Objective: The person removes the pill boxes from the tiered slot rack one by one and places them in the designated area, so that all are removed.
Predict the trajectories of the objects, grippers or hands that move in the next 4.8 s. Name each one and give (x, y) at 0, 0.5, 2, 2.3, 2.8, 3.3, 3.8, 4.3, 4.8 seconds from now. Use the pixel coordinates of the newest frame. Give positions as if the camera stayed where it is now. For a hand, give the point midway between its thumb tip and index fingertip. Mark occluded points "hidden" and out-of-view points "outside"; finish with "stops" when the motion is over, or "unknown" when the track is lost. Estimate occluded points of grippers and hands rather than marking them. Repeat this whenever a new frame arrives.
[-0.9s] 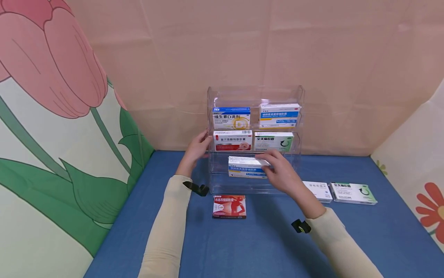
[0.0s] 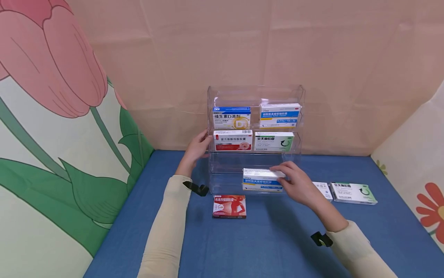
white, blue and yellow pill box: (263, 180) (270, 188) (278, 214) (277, 212) stops
right hand: (270, 175) (279, 183) (284, 203) (283, 202) (284, 199) (288, 189) (289, 170) (290, 150) (285, 137)

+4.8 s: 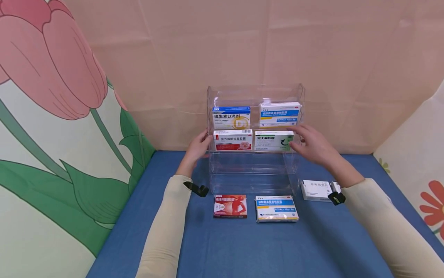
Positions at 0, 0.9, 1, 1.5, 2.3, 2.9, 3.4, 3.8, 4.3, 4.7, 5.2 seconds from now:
white and green pill box: (274, 141) (274, 141) (274, 142) (274, 141) (273, 140) (258, 182) (249, 208) (240, 225) (231, 239) stops
right hand: (285, 136) (279, 136) (279, 136) (280, 135) (283, 136) (265, 176) (255, 200) (245, 215) (236, 229) (235, 230) (238, 226)

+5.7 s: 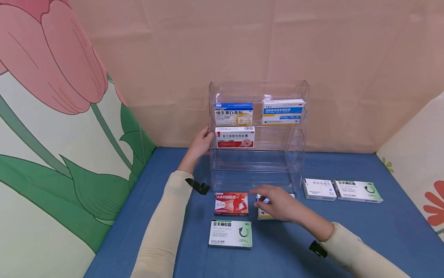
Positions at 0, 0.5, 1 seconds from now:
right hand: (248, 200) (249, 161) (250, 136)

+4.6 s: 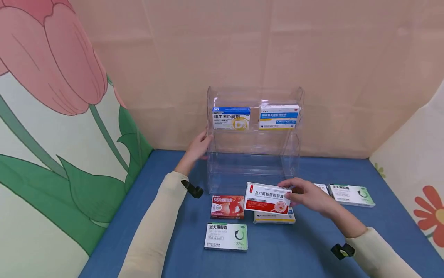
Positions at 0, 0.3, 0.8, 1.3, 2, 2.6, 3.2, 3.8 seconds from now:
white and red pill box: (268, 198) (274, 215) (280, 236) (283, 244) stops
right hand: (277, 191) (283, 206) (289, 225) (291, 232) (297, 224) (302, 189) (306, 128) (291, 103)

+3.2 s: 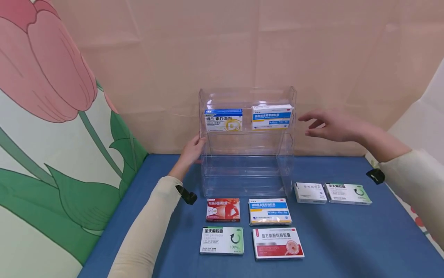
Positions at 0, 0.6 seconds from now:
right hand: (298, 128) (283, 103)

